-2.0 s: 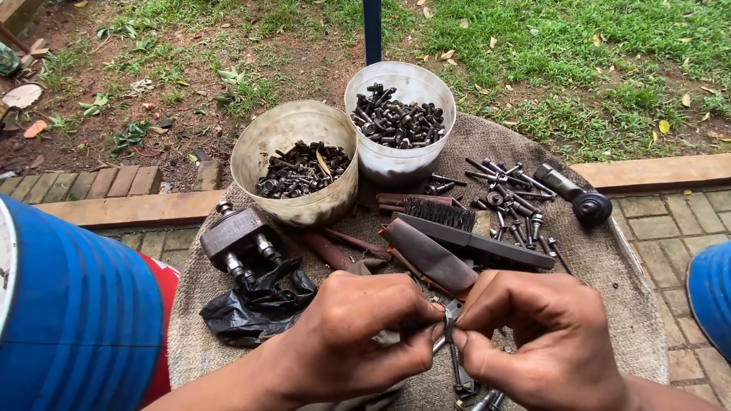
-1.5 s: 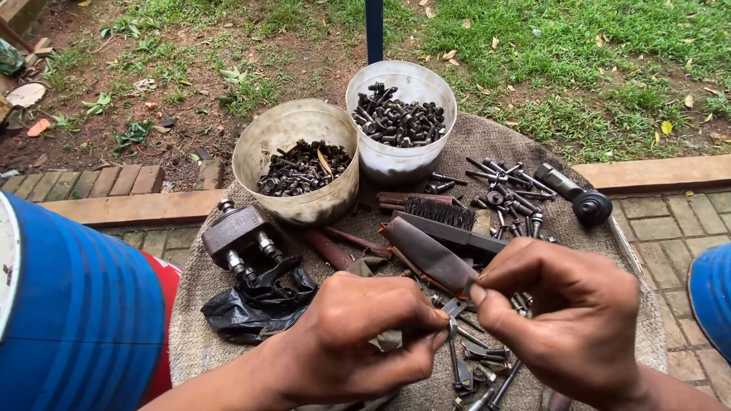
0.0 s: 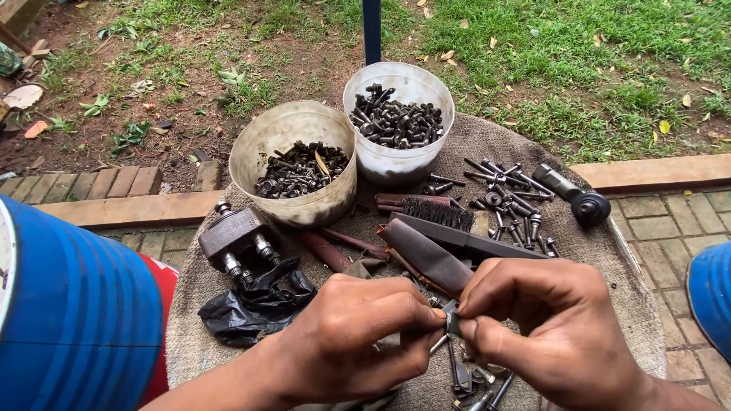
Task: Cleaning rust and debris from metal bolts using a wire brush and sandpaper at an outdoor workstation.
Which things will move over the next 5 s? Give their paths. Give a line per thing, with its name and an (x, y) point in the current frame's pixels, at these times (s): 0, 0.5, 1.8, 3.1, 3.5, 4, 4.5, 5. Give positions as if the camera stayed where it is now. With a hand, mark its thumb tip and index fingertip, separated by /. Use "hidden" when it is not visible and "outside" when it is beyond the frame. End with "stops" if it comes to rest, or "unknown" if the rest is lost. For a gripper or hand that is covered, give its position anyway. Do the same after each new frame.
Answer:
silver hex-head bolt: (444, 323) (446, 321) (454, 327) (423, 306) (414, 290) (427, 289) (423, 294) (414, 275)
small dark sandpaper piece: (452, 317) (456, 312) (463, 311) hidden (468, 308) (463, 313) (473, 315) (431, 341)
left hand: (435, 332)/(439, 324) (437, 329)/(437, 323) (449, 344)/(444, 334) (427, 315)/(429, 306) (425, 303)/(422, 297) (424, 298)/(428, 284) (432, 312)/(444, 291) (422, 290)/(424, 270)
right hand: (460, 325)/(465, 322) (462, 311)/(466, 317) (472, 310)/(484, 315) (443, 347)/(440, 341) (449, 319)/(464, 312) (446, 335)/(491, 314) (462, 333)/(458, 324) (423, 352)/(430, 345)

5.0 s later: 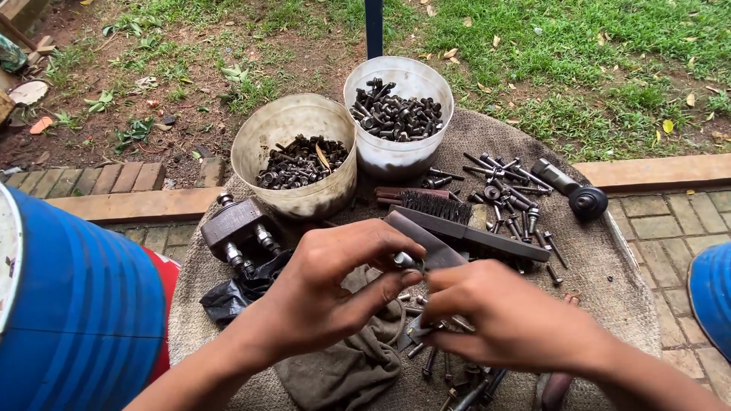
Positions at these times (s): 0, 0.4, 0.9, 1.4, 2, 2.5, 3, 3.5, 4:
silver hex-head bolt: (409, 263) (398, 253) (414, 277) (419, 291) (418, 286) (423, 300) (422, 284) (412, 277) (401, 262)
small dark sandpaper piece: (427, 331) (414, 308) (478, 302) (521, 284) (495, 338) (517, 311) (488, 339) (512, 287) (426, 341)
olive-brown rag: (345, 356) (342, 358) (409, 335) (425, 345) (425, 359) (433, 355) (429, 362) (428, 343) (367, 391)
left hand: (417, 277)/(419, 258) (402, 268)/(410, 250) (425, 290)/(427, 271) (431, 308)/(438, 283) (431, 304)/(433, 284) (439, 321)/(444, 292) (437, 304)/(429, 289) (426, 296)/(420, 280) (409, 276)/(410, 260)
right hand: (419, 342)/(426, 335) (398, 309)/(414, 307) (445, 296)/(468, 294) (482, 271)/(515, 291) (454, 319)/(497, 325) (476, 285)/(513, 313) (450, 317)/(490, 331) (474, 267)/(510, 291) (390, 359)/(413, 359)

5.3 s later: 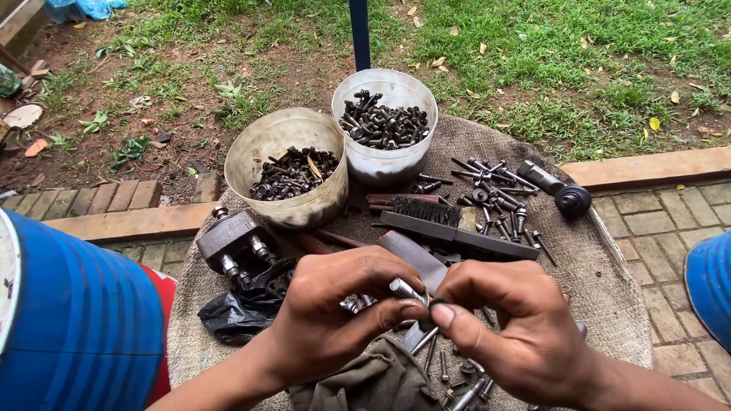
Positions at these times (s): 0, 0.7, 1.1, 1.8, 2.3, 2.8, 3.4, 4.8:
silver hex-head bolt: (410, 293) (419, 305) (420, 309) (422, 310) (421, 308) (411, 295) (409, 289) (423, 317)
small dark sandpaper piece: (437, 306) (443, 325) (445, 332) (448, 332) (447, 330) (456, 306) (434, 319) (458, 290)
left hand: (413, 305)/(419, 291) (430, 318)/(430, 303) (429, 324)/(431, 306) (432, 328)/(434, 309) (430, 322)/(432, 308) (425, 313)/(427, 296) (429, 306)/(417, 294) (445, 337)/(430, 318)
right hand: (438, 310)/(440, 323) (446, 321)/(464, 337) (451, 322)/(462, 337) (451, 324)/(467, 341) (447, 329)/(460, 343) (460, 301)/(474, 324) (439, 315)/(454, 329) (465, 283)/(484, 306)

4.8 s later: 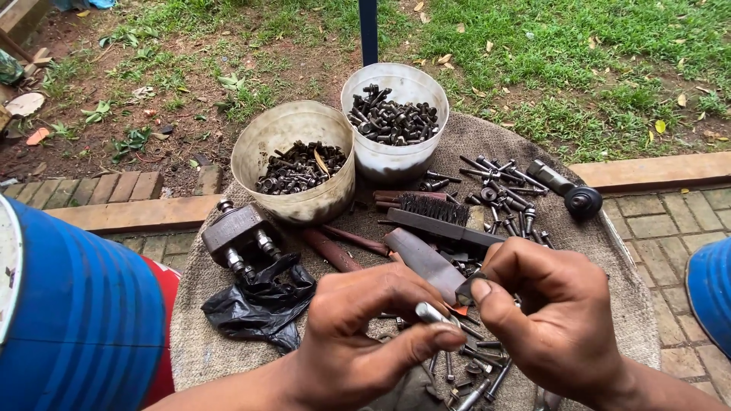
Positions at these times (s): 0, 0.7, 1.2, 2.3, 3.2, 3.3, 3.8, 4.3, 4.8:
silver hex-head bolt: (435, 316) (413, 290) (419, 297) (414, 287) (412, 294) (412, 290) (411, 285) (407, 287) (405, 289)
small dark sandpaper piece: (468, 290) (444, 322) (450, 318) (457, 284) (447, 319) (444, 320) (446, 314) (457, 282) (444, 302)
left hand: (459, 338)/(443, 318) (439, 301)/(422, 299) (443, 304)/(427, 304) (444, 295)/(427, 298) (443, 301)/(422, 302) (443, 298)/(422, 299) (446, 294)/(423, 298) (442, 304)/(419, 303) (441, 302)/(419, 303)
right hand: (476, 283)/(495, 306) (450, 319)/(445, 305) (451, 313)/(462, 315) (459, 283)/(470, 284) (448, 317)/(459, 313) (448, 315)/(461, 312) (448, 298)/(461, 305) (465, 283)/(474, 271) (440, 345)/(451, 317)

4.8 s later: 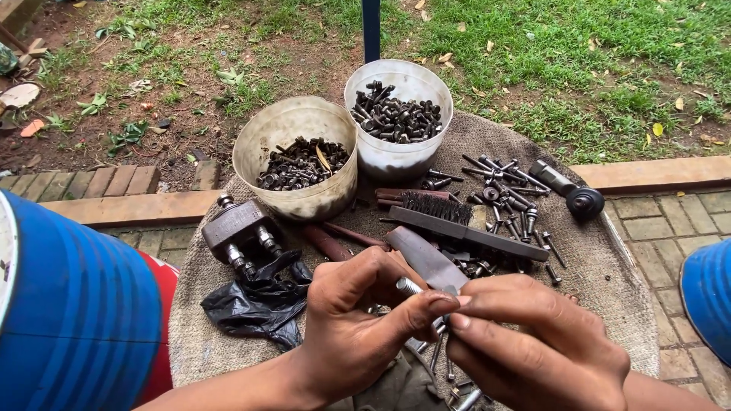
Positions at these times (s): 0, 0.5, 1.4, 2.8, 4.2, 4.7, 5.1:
silver hex-head bolt: (411, 289) (414, 291) (400, 270) (415, 289) (430, 286) (420, 301) (426, 303)
small dark sandpaper piece: (450, 303) (444, 323) (451, 258) (451, 302) hidden (446, 314) (448, 320)
left hand: (448, 302)/(425, 303) (448, 299)/(424, 305) (433, 282)/(414, 282) (449, 296)/(431, 305) (433, 303)/(422, 293) (426, 313)/(424, 305) (430, 316)/(423, 308)
right hand: (445, 345)/(457, 317) (431, 351)/(448, 335) (453, 277)/(462, 267) (446, 301)/(444, 299) (440, 311)/(437, 285) (452, 315)/(437, 292) (454, 316)/(451, 306)

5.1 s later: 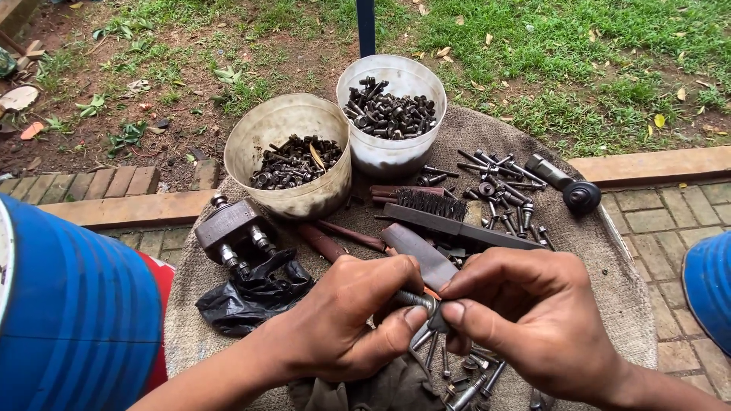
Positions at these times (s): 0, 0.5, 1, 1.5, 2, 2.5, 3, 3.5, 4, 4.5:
silver hex-head bolt: (417, 301) (422, 304) (421, 306) (420, 305) (428, 313) (430, 311) (430, 306) (425, 306) (423, 306) (431, 313)
small dark sandpaper piece: (440, 317) (439, 333) (446, 323) (442, 323) (452, 325) (458, 324) (448, 326) (469, 294) (442, 327) (460, 287)
left hand: (420, 314)/(414, 306) (426, 318)/(414, 309) (425, 316)/(412, 314) (420, 315)/(412, 311) (424, 326)/(422, 314) (429, 325)/(428, 310) (434, 320)/(419, 310) (425, 307)/(405, 312) (432, 306)/(391, 322) (433, 310)/(407, 329)
right hand: (446, 313)/(443, 303) (438, 328)/(453, 321) (438, 322)/(475, 310) (438, 321)/(465, 312) (446, 319)/(480, 308) (448, 313)/(489, 304) (443, 321)/(485, 330) (476, 288)/(519, 297) (439, 324)/(482, 333) (463, 282)/(510, 300)

